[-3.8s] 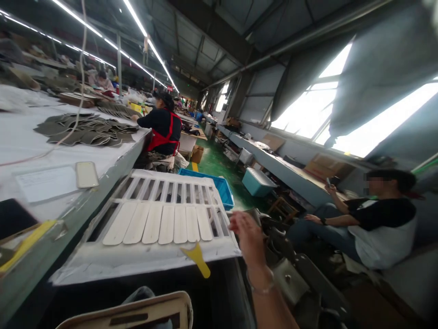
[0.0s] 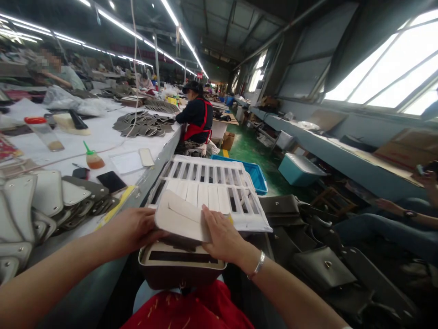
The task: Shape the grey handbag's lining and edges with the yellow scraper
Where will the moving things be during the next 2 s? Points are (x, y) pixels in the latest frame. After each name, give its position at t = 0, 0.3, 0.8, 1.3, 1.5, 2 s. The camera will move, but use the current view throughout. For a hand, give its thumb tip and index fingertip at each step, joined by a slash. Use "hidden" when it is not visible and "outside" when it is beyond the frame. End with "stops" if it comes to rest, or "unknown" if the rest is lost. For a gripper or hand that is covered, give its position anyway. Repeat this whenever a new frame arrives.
grey handbag: hidden hidden (182, 266) (180, 267) (175, 268) (174, 274)
white lining panel with dark divider: (183, 220) (186, 225) (187, 232) (183, 246) (175, 250) (174, 258)
right hand: (203, 244)/(203, 206) (204, 247)/(207, 214) (204, 253)/(205, 217) (204, 264)/(198, 230) (195, 269)/(187, 238) (198, 276)/(186, 246)

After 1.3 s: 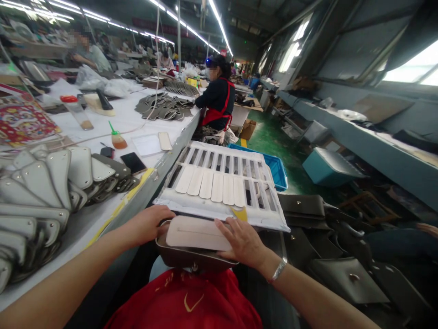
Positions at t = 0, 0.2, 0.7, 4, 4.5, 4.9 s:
white lining panel with dark divider: (198, 234) (190, 236) (190, 244) hidden (195, 242) (193, 243)
left hand: (170, 227)/(175, 222) (163, 221)/(164, 210) (168, 231)/(170, 217) unknown
right hand: (218, 255)/(215, 221) (209, 258)/(203, 226) (212, 265)/(202, 234) unknown

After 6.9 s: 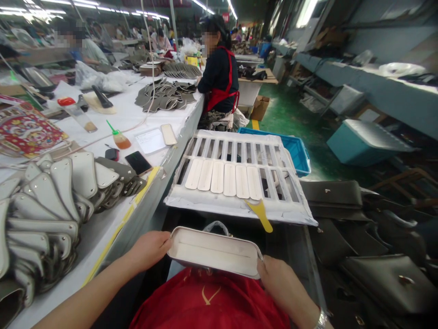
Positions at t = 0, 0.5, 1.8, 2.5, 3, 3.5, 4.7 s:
grey handbag: (214, 261) (212, 262) (213, 259) (213, 261) (214, 260) (208, 261) (204, 258)
white lining panel with dark divider: (214, 252) (212, 252) (213, 252) (214, 251) (215, 252) (207, 253) (204, 252)
left hand: (172, 238)/(167, 249) (168, 231)/(164, 252) unknown

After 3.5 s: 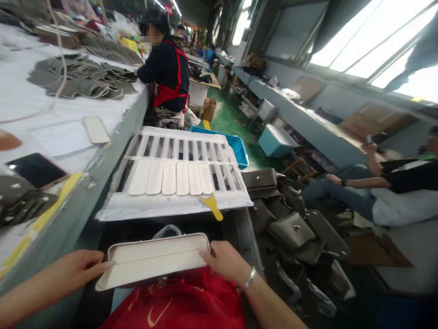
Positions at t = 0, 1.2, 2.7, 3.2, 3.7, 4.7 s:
grey handbag: (157, 268) (153, 266) (159, 249) (166, 266) (166, 276) (165, 263)
white lining panel with dark divider: (156, 260) (153, 260) (159, 247) (166, 261) (167, 269) (167, 261)
right hand: (205, 249)/(213, 259) (208, 245)/(212, 252) (202, 243)/(208, 246) (205, 239)/(202, 230) (204, 247)/(203, 247) (186, 240)/(180, 239)

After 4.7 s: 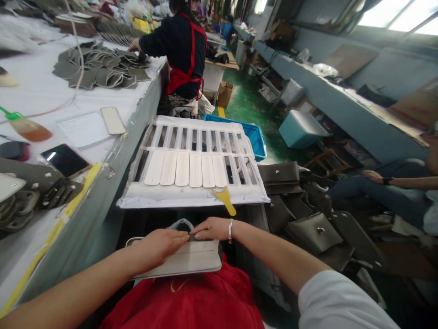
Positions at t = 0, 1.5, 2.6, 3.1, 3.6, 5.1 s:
grey handbag: (175, 259) (172, 252) (169, 262) (166, 259) (164, 257) (155, 255)
white lining panel with dark divider: (177, 257) (172, 254) (167, 260) (165, 258) (164, 254) (156, 252)
left hand: (177, 247)/(193, 241) (132, 255)/(147, 242) (195, 264)/(197, 267) (194, 261)/(195, 265) (176, 264)/(171, 269) (123, 265)/(125, 261)
right hand: (196, 237)/(190, 234) (194, 235)/(188, 232) (215, 268)/(221, 262) (205, 258)/(197, 282) (197, 256)/(189, 274) (151, 256)/(139, 282)

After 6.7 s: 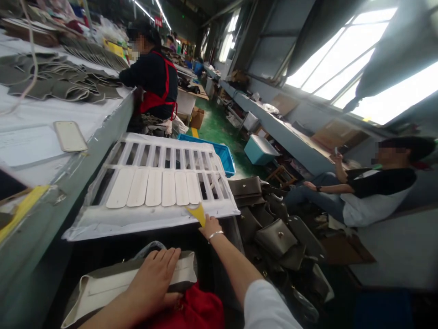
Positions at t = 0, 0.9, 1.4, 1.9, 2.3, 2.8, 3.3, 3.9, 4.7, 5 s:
grey handbag: (130, 288) (150, 280) (149, 279) (150, 287) (153, 285) (150, 286) (149, 287) (145, 295) (155, 292) (141, 293)
white lining panel with dark divider: (130, 286) (150, 275) (150, 276) (150, 282) (154, 280) (151, 281) (149, 283) (145, 291) (157, 288) (142, 291)
yellow scraper: (199, 215) (203, 258) (200, 260) (214, 262) (198, 260) (198, 256) (198, 262) (198, 270) (201, 286) (208, 281)
left hand: (175, 293)/(180, 251) (194, 227)/(202, 252) (194, 236)/(194, 251) (195, 236)/(197, 259) (194, 231)/(195, 256) (188, 224)/(195, 248) (189, 239)/(186, 255) (191, 251)/(183, 268) (199, 267)/(195, 267) (194, 281)/(190, 254)
right hand: (201, 230)/(206, 214) (207, 259)/(215, 251) (198, 260)/(199, 239) (215, 264)/(217, 264) (198, 249)/(194, 244) (190, 233)/(196, 242) (183, 240)/(190, 246) (183, 246)/(190, 251) (191, 257)/(197, 265) (205, 258)/(209, 272)

